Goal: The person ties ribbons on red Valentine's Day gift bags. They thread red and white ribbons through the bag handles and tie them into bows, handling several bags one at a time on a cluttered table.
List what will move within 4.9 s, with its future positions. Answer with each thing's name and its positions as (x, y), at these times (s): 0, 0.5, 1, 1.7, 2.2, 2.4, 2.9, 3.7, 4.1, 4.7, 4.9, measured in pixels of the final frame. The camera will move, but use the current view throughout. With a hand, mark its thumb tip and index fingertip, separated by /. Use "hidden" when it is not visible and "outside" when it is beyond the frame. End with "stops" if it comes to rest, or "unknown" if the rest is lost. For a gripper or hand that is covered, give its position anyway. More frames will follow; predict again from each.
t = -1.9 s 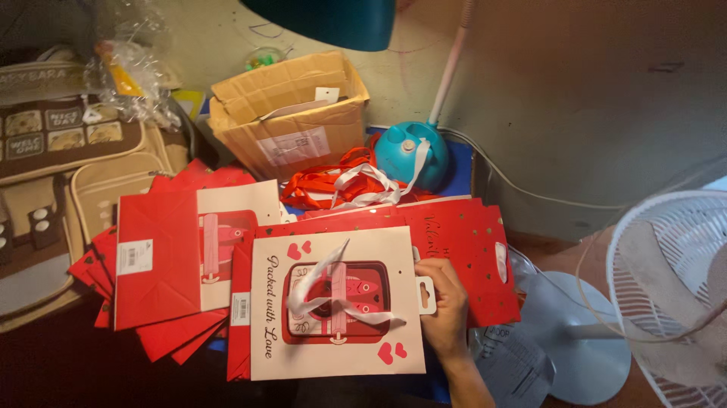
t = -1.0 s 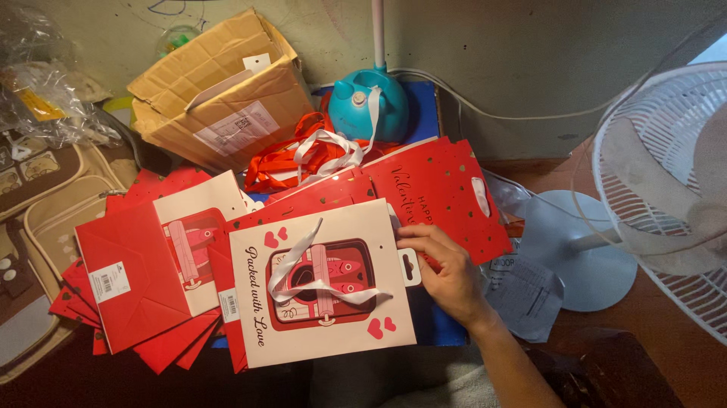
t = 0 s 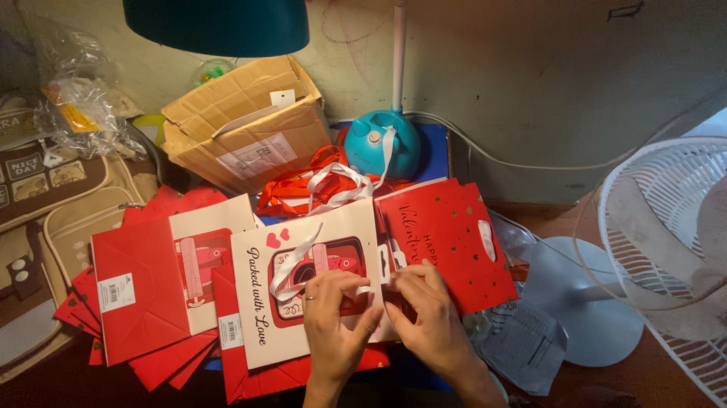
white 'Packed with Love' gift bag: (311, 283) (306, 284) (304, 284) (306, 281) (305, 282) (306, 281) (307, 281) (316, 278) (317, 277) (322, 276) (324, 276)
white ribbon: (291, 279) (287, 273) (309, 257) (306, 273) (386, 281) (395, 269) (427, 243) (461, 258) (467, 260) (449, 290) (443, 271)
left hand: (384, 304)/(364, 284) (376, 294)/(367, 293) (377, 293)/(368, 290) (376, 290)/(367, 288) (379, 289)/(371, 288) (377, 291)/(370, 288) (380, 292)/(370, 289) (377, 298)/(373, 289) (381, 291)/(372, 288) (388, 293)/(377, 288) (406, 309)/(383, 282)
right hand: (388, 306)/(390, 288) (382, 293)/(383, 285) (389, 292)/(392, 270) (384, 293)/(383, 277) (394, 289)/(393, 270) (392, 286)/(395, 278) (390, 288)/(391, 281) (393, 291)/(392, 280) (399, 290)/(399, 280) (454, 228)/(443, 219) (413, 147)/(400, 140)

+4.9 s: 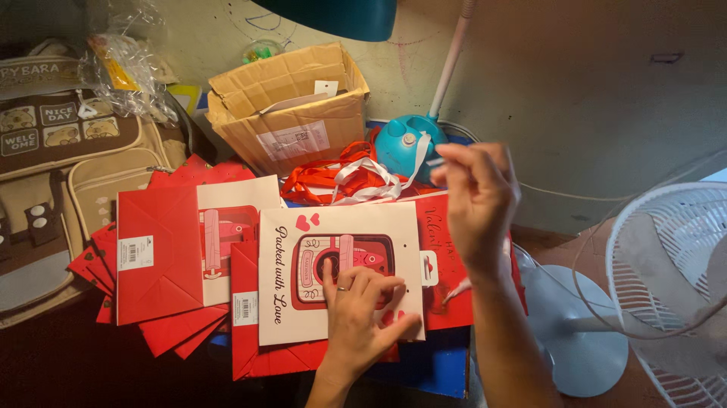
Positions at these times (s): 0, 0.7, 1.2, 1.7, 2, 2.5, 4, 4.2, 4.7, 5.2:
white 'Packed with Love' gift bag: (341, 273) (327, 268) (314, 264) (159, 230) (179, 235) stops
white ribbon: (463, 283) (392, 213) (388, 172) stops
red gift bag with gold hearts: (245, 315) (245, 315) (245, 315) (245, 315) (316, 284) (317, 287) (329, 291) (330, 291) (326, 286) (327, 285)
red ribbon: hidden hidden (378, 284) (378, 284) (378, 284) (379, 283) (378, 276) (387, 276) (384, 265) (374, 268)
left hand: (416, 316)/(397, 287) (363, 289)/(374, 269) (295, 296)/(323, 288) (251, 245)/(227, 218) (365, 290)/(356, 279) (383, 270)/(373, 274) (368, 275)/(368, 279) (366, 273)/(365, 277) (353, 269)/(355, 273) (365, 259)/(364, 253)
right hand: (450, 160)/(440, 153) (429, 245)/(421, 229) (412, 222)/(408, 192) (410, 233)/(402, 215) (412, 248)/(409, 232) (431, 274)/(425, 261) (401, 275)/(397, 274) (411, 277)/(411, 283) (416, 265)/(415, 248) (395, 268)/(394, 261)

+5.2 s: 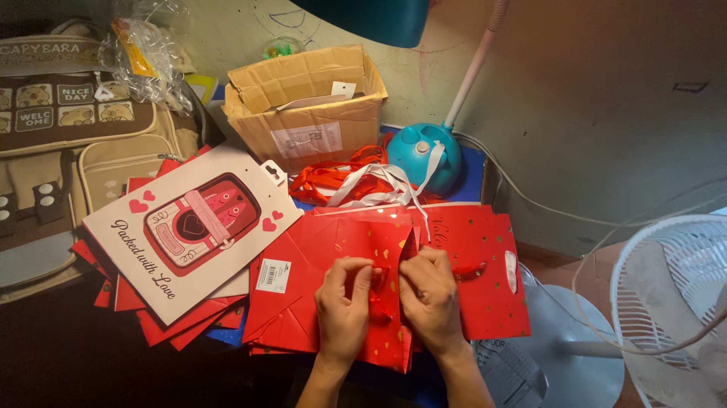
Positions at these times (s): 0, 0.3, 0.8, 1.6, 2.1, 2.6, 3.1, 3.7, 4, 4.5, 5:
red ribbon: (378, 278) (362, 273) (367, 279) (374, 283) (364, 292) (360, 289) (357, 292) (356, 291) (324, 334) (246, 290) (268, 274)
left hand: (369, 268)/(368, 261) (377, 271)/(366, 248) (356, 267)/(358, 264) (358, 275)/(364, 272) (388, 282)/(379, 271) (385, 282)/(368, 259) (372, 275)/(372, 275) (373, 275)/(372, 273) (315, 265)/(294, 244) (302, 321)/(313, 290) (254, 270)/(254, 256)
right hand: (399, 279)/(399, 272) (402, 277)/(400, 269) (398, 279)/(401, 273) (394, 282)/(397, 278) (396, 283)/(399, 275) (397, 282)/(401, 276) (398, 280)/(403, 271) (400, 274)/(403, 273) (408, 271)/(408, 268) (411, 268)/(410, 261) (412, 265)/(411, 260)

